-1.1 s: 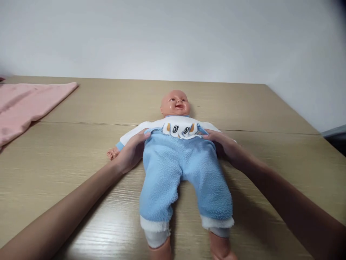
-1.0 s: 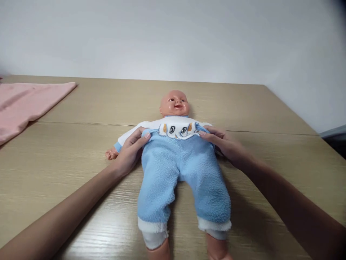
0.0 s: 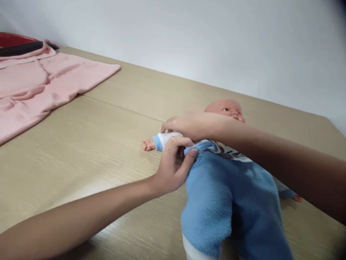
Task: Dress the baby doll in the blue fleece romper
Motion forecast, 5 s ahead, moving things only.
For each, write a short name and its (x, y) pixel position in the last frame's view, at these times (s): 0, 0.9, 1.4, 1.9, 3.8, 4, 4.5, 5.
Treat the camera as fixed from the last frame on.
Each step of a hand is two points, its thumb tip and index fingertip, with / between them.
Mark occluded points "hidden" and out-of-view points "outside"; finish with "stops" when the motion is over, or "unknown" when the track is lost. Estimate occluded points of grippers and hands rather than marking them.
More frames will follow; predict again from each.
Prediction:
blue fleece romper: (231, 185) (232, 191) (226, 188) (222, 182) (222, 182) (222, 183) (221, 185) (217, 185)
left hand: (196, 150)/(194, 150) (196, 161)/(196, 155) (196, 127)/(190, 130) (199, 125)/(190, 126) (190, 144)/(178, 136) (189, 142)/(184, 133) (272, 174)/(268, 163) (268, 171)/(262, 166)
right hand: (175, 138)/(167, 139) (208, 140)/(197, 143) (205, 138)/(193, 145) (197, 127)/(202, 136) (266, 166)/(260, 164) (283, 183)/(280, 178) (278, 192)/(284, 175) (292, 196)/(304, 184)

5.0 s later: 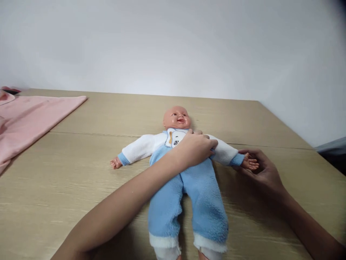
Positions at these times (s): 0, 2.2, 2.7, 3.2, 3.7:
left hand: (211, 152)/(209, 150) (200, 131)/(203, 131) (191, 132)/(194, 130) (192, 131)/(192, 130) (159, 152)/(158, 149)

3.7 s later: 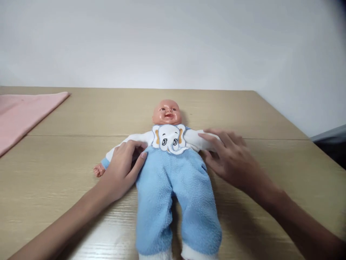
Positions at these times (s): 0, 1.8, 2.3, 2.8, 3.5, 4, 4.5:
blue fleece romper: (172, 175) (174, 169) (174, 171) (174, 175) (174, 175) (178, 180) (189, 184)
right hand: (207, 150)/(200, 137) (199, 153)/(198, 148) (206, 148)/(209, 141) (212, 149)/(211, 136) (262, 135)/(280, 128) (207, 143)/(210, 141) (205, 146)/(209, 144)

